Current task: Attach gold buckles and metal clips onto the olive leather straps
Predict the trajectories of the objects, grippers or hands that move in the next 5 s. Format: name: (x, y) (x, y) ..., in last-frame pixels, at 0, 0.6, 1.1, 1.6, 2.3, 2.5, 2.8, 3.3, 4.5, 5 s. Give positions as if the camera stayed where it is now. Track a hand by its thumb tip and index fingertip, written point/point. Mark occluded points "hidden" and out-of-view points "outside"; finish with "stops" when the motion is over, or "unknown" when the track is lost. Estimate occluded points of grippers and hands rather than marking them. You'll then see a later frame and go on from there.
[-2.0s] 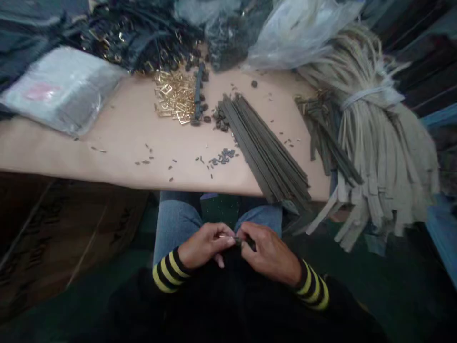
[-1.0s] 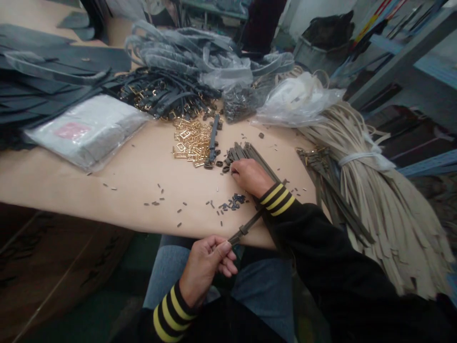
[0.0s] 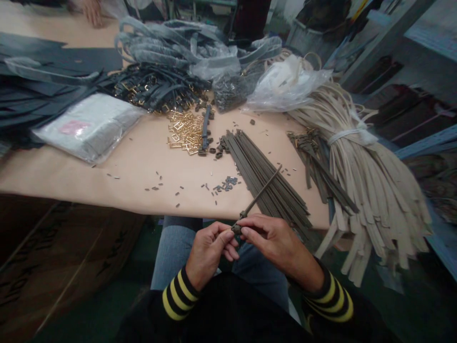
olive leather strap with gold buckle: (258, 197) (259, 199) (259, 197) (251, 231) (241, 246) (241, 249) (248, 250) (257, 230) (270, 126) (270, 126)
left hand: (238, 230)/(235, 238) (238, 235)/(241, 233) (235, 231)/(238, 234) (232, 228)/(229, 240) (238, 245)/(238, 257) (242, 252)/(241, 254) (251, 260)/(254, 253) (252, 240)/(257, 226) (238, 305)/(238, 291) (238, 281)/(238, 272)
right hand: (244, 229)/(235, 228) (238, 233)/(241, 234) (236, 229)/(236, 230) (257, 229)/(257, 233) (242, 250)/(249, 262) (243, 258)/(250, 273) (255, 255)/(256, 265) (280, 226)/(275, 233) (289, 325)/(286, 331) unknown

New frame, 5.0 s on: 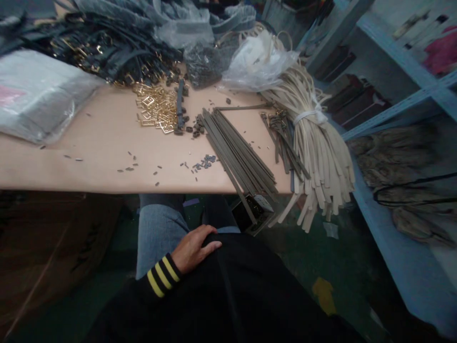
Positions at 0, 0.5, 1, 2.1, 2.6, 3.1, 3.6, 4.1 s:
crumpled cream tissue: hidden hidden (300, 280) (273, 249) (260, 240) (254, 237) (259, 241) (267, 227)
pink tissue: hidden hidden (299, 275) (256, 230) (246, 227) (236, 223) hidden hidden
left hand: (219, 242)/(218, 237) (222, 243)/(215, 244) (225, 237)/(216, 238) (255, 222)/(253, 228) unknown

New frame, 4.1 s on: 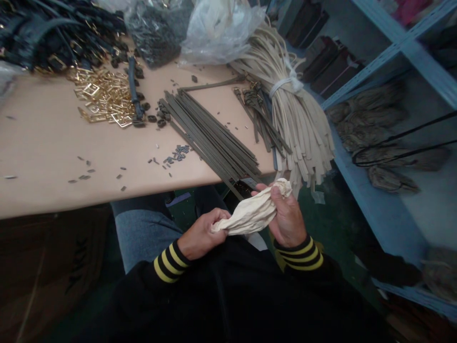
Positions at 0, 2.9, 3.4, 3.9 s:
crumpled cream tissue: (251, 212) (198, 215) (200, 214) (197, 208)
left hand: (230, 233)/(229, 229) (189, 211)/(186, 217) (190, 210)/(186, 215) (187, 207)/(184, 212)

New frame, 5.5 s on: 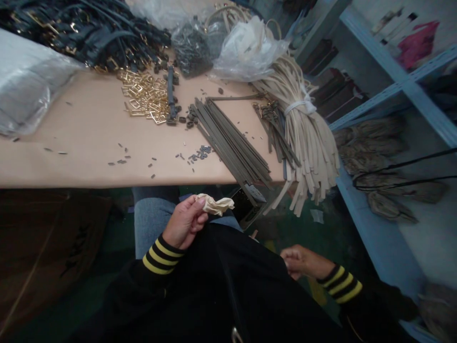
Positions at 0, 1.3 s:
crumpled cream tissue: (216, 204) (223, 222)

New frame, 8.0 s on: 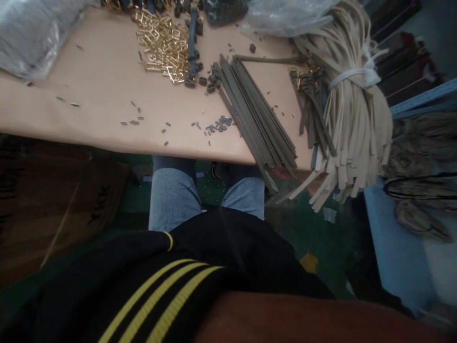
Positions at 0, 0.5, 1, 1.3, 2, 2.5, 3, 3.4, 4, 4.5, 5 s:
plain olive leather strap: hidden hidden hidden (230, 107) (213, 170) (221, 179) (222, 173) (223, 179) (218, 176) (218, 182) (221, 182)

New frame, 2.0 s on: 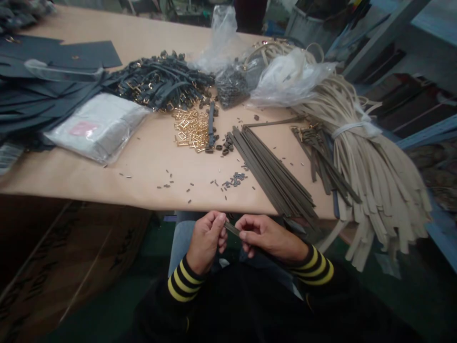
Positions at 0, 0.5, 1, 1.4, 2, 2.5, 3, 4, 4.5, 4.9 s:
plain olive leather strap: (233, 230) (240, 238) (241, 229) (242, 236) (238, 234) (238, 237) (241, 238) (263, 210) (269, 215) (267, 218)
handful of gold buckles: (191, 129) (191, 129) (191, 129) (191, 129) (191, 129) (191, 129) (191, 129) (191, 129) (196, 128) (207, 152)
short dark gray strap: (211, 126) (211, 126) (211, 126) (211, 126) (211, 126) (211, 126) (211, 126) (211, 126) (211, 126) (221, 122)
left hand: (228, 213)/(227, 223) (239, 227)/(237, 230) (238, 232)/(240, 232) (240, 242)/(245, 245) (233, 223)/(235, 227) (216, 215)/(217, 222) (223, 226)/(224, 228) (190, 139)/(186, 129) (202, 136)/(201, 128) (205, 159)/(208, 149)
right hand: (236, 236)/(238, 237) (242, 242)/(243, 240) (244, 234)/(242, 233) (244, 231)/(245, 231) (241, 238)/(241, 238) (244, 245)/(243, 251) (245, 242)/(238, 243) (246, 191)/(242, 199) (252, 194)/(244, 187) (248, 193)/(241, 192)

